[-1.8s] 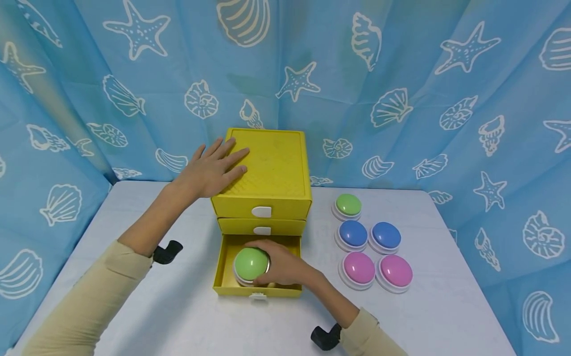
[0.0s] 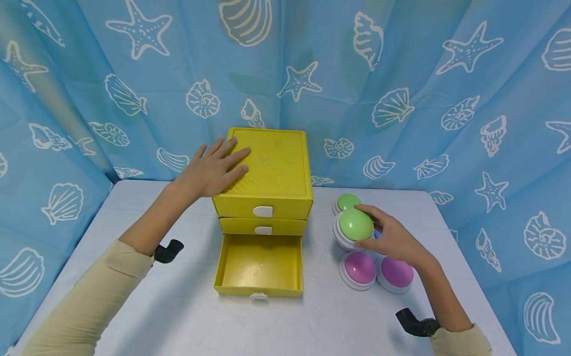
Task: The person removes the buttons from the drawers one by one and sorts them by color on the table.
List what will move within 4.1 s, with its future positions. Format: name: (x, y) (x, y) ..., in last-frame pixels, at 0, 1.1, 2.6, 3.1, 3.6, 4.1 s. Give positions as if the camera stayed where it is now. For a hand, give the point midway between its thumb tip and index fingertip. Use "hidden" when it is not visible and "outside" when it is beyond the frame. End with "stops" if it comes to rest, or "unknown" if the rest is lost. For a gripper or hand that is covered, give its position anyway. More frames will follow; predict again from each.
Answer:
green button with white base: (354, 227) (381, 197) (378, 207) stops
right hand: (356, 222) (382, 195) (381, 206) (382, 201) (379, 205) (356, 229)

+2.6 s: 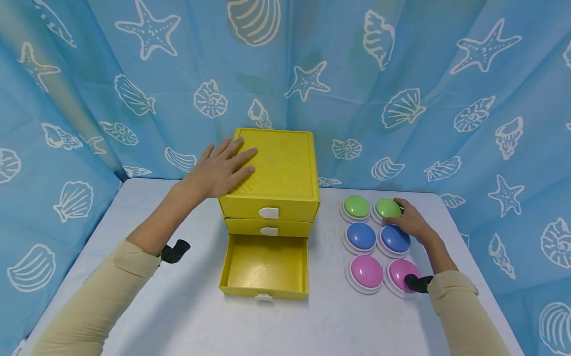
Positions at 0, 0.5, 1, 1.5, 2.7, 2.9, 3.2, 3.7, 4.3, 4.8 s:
right hand: (390, 208) (390, 203) (387, 207) (363, 232) (290, 289) (286, 296) (281, 299) (277, 298) (276, 294) (278, 279)

